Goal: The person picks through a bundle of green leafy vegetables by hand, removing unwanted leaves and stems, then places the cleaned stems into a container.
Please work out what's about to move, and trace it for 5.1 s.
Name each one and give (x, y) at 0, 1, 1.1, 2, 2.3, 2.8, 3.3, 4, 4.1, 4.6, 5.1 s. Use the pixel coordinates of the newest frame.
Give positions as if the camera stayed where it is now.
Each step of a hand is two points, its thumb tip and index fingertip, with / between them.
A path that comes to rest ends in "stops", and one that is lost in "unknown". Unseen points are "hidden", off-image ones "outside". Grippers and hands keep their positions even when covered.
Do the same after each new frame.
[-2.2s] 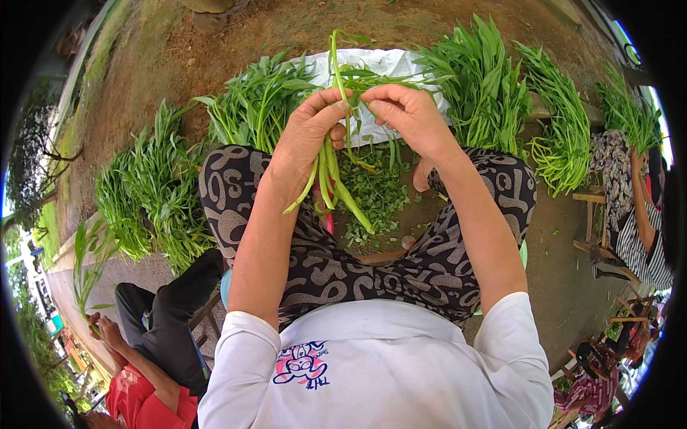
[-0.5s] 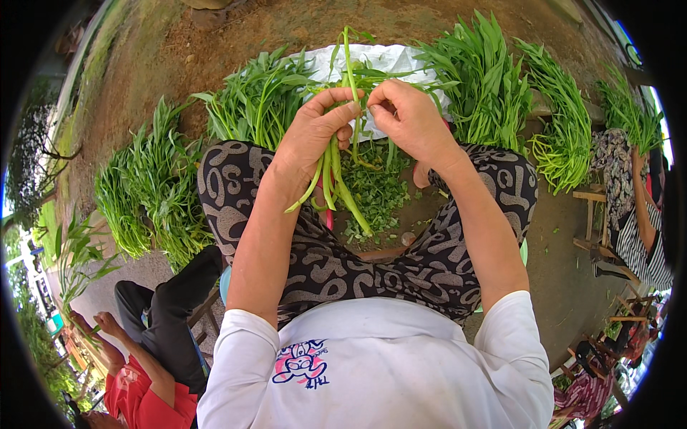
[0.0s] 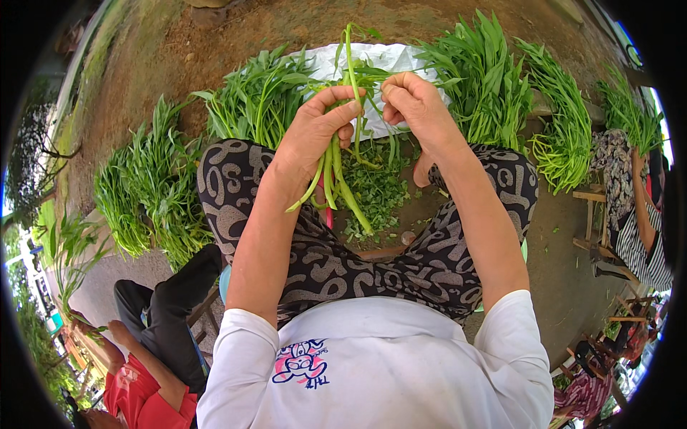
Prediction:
bunch of water spinach stems: (332, 158) (331, 157) (333, 156) (376, 117) (400, 103) (416, 88) (414, 88) (388, 92) (379, 117) (340, 193) (367, 196)
long thin water spinach stem: (353, 82) (348, 81) (351, 81) (344, 111) (330, 103) (204, 57) hidden hidden hidden hidden hidden
left hand: (359, 103)/(361, 96) (356, 104)/(357, 96) (359, 105)/(360, 98) (395, 145)/(394, 139) (354, 118)/(360, 113) (208, 55)/(209, 45) (245, 139)/(240, 134) (283, 126)/(291, 104) (327, 149)/(339, 127) (352, 272)/(340, 189) (377, 268)/(354, 229)
right hand: (383, 92)/(379, 94) (381, 136)/(389, 135) (380, 132)/(390, 130) (371, 94)/(367, 92) (390, 84)/(386, 84) (409, 76)/(406, 71) (406, 78)/(400, 71) (380, 114)/(372, 98) (371, 148)/(362, 125) (351, 239)/(336, 201) (363, 241)/(353, 180)

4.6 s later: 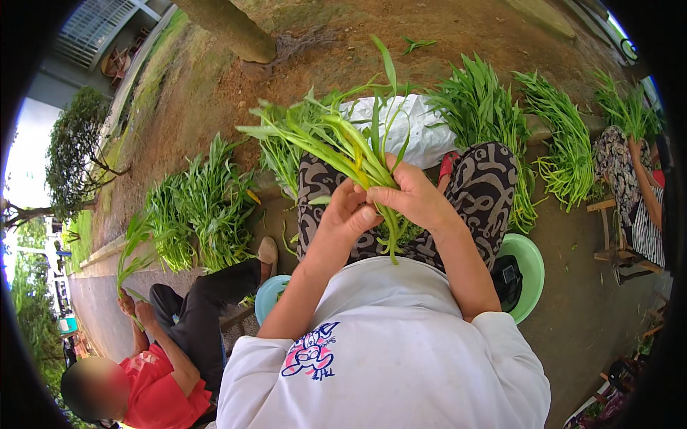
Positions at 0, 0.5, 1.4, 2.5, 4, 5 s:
bunch of water spinach stems: (363, 166) (378, 167) (366, 186) (359, 182) (347, 180) (328, 179)
water spinach stem with yellow leaf: hidden hidden hidden hidden (384, 140) (355, 156)
left hand: (369, 206)/(365, 174) (388, 218)/(374, 199) (375, 212)/(373, 188) (392, 212)/(388, 187) (374, 187)/(376, 156) (354, 182)/(353, 154)
right hand: (370, 192)/(361, 173) (375, 186)/(370, 158) (390, 174)/(377, 159) (358, 202)/(368, 167) (379, 155)/(392, 124) (362, 208)/(374, 181)

